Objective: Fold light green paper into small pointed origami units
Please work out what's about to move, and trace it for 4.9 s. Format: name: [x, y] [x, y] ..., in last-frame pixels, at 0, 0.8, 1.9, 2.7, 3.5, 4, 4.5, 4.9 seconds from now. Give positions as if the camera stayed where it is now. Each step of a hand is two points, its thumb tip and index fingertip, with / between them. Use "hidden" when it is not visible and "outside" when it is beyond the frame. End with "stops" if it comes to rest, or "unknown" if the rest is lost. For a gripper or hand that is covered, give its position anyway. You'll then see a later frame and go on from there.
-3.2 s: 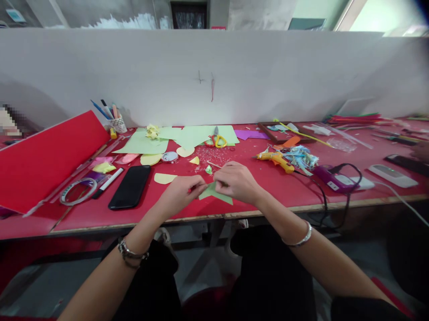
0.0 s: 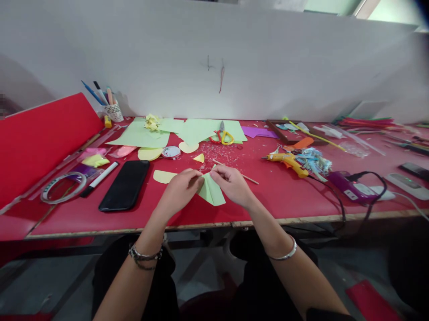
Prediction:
light green folding paper: [212, 190] [210, 190] [199, 177] [152, 161] [209, 193] [213, 197] [204, 196] [203, 201]
small light green paper strip: hidden hidden [212, 179] [218, 179] [182, 166] stops
left hand: [203, 179]/[205, 181] [203, 173]/[194, 187] [197, 171]/[195, 191] [152, 159]/[167, 161] [201, 190]/[194, 205] [205, 192]/[199, 209] [195, 188]/[186, 203] [196, 185]/[186, 200]
right hand: [210, 173]/[214, 182] [211, 175]/[219, 187] [212, 174]/[222, 187] [215, 176]/[224, 184] [217, 183]/[215, 187] [230, 186]/[228, 191] [210, 200]/[203, 185] [208, 214]/[201, 191]

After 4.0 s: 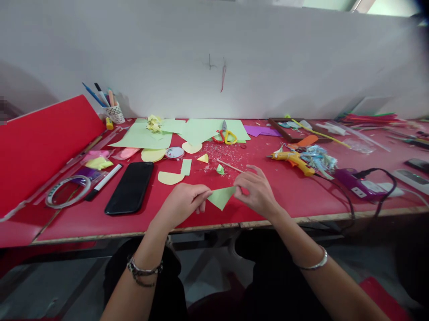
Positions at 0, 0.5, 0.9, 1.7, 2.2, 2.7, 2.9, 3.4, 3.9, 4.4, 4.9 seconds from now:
light green folding paper: [221, 197] [211, 197] [210, 202] [217, 193] [215, 201] [211, 199] stops
left hand: [212, 192]/[207, 210] [202, 188]/[193, 205] [202, 186]/[192, 201] [212, 198]/[215, 184] [204, 206]/[207, 209] [203, 206]/[202, 207] [203, 203]/[197, 209] [201, 202]/[194, 210] [202, 199]/[192, 209] [195, 203]/[201, 192] [186, 214]/[203, 210]
right hand: [237, 185]/[235, 191] [218, 201]/[210, 186] [216, 215]/[208, 192] [222, 192]/[219, 185] [228, 210]/[220, 203] [220, 202]/[221, 206] [219, 199]/[228, 207] [217, 196]/[228, 205] [217, 193]/[227, 203] stops

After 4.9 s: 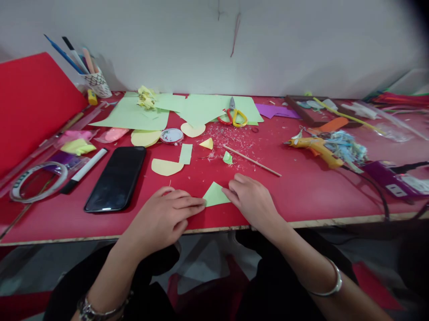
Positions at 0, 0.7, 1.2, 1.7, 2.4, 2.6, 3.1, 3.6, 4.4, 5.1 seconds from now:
light green folding paper: [215, 195] [217, 196] [218, 195] [219, 196] [225, 198] [223, 191] [227, 194] [230, 182] [229, 181] [224, 182]
left hand: [185, 214]/[206, 209] [185, 215]/[202, 210] [188, 212]/[202, 210] [220, 207]/[215, 187] [212, 208]/[218, 207] [217, 199]/[214, 200] [223, 198]/[229, 181] [224, 188]/[223, 184] [226, 192]/[225, 192] [222, 191]/[222, 188]
right hand: [224, 187]/[234, 197] [237, 207]/[218, 208] [260, 202]/[244, 204] [234, 209]/[226, 191] [240, 199]/[227, 198] [237, 197]/[234, 199] [229, 199]/[230, 194] [228, 192]/[230, 182] [232, 188]/[233, 188] [228, 191]/[225, 189]

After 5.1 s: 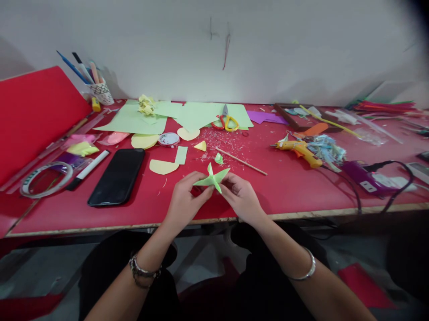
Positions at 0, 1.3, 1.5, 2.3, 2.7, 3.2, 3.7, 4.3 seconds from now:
left hand: [211, 186]/[212, 183] [212, 181]/[210, 196] [211, 181]/[208, 196] [210, 180]/[208, 192] [209, 179]/[205, 195] [209, 180]/[207, 195] [215, 185]/[206, 198] [215, 187]/[211, 196]
right hand: [216, 185]/[214, 184] [215, 189]/[217, 185] [216, 188]/[218, 184] [218, 186]/[222, 184] [217, 183]/[218, 190] [218, 187]/[220, 198] [216, 190]/[219, 203] [217, 187]/[220, 199]

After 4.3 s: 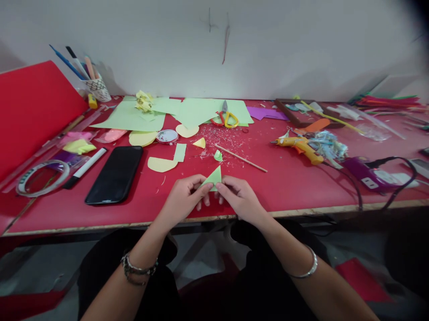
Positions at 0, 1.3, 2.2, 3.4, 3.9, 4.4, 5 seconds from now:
light green folding paper: [214, 178] [210, 179] [213, 182] [212, 188] [210, 188] [212, 181] [209, 182]
left hand: [214, 184]/[210, 194] [212, 181]/[213, 192] [210, 186]/[213, 183] [211, 180]/[215, 184] [208, 178]/[210, 184] [218, 188]/[212, 202] [215, 187]/[207, 200]
right hand: [216, 185]/[219, 197] [212, 192]/[212, 183] [218, 187]/[221, 192] [217, 186]/[217, 186] [214, 187]/[214, 203] [217, 183]/[218, 202] [217, 188]/[220, 203]

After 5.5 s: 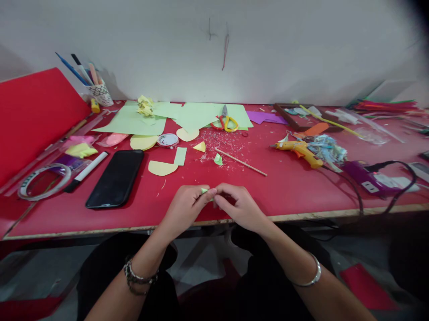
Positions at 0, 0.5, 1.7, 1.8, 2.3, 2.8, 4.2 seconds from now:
light green folding paper: [206, 192] [207, 198] [216, 191] [217, 194] [212, 193] [210, 182] [214, 188]
thin wooden stick: [241, 162] [241, 162] [241, 167] [242, 167] [246, 167] [221, 187] [218, 189]
left hand: [216, 190]/[206, 208] [213, 187]/[203, 206] [214, 196]/[212, 193] [219, 198]/[212, 198] [215, 194]/[218, 192] [213, 194]/[210, 195] [210, 190]/[208, 190]
right hand: [214, 196]/[212, 204] [214, 197]/[214, 203] [250, 171]/[244, 167] [253, 171]/[246, 168] [256, 171]/[252, 173] [229, 188]/[223, 190] [219, 190]/[217, 191]

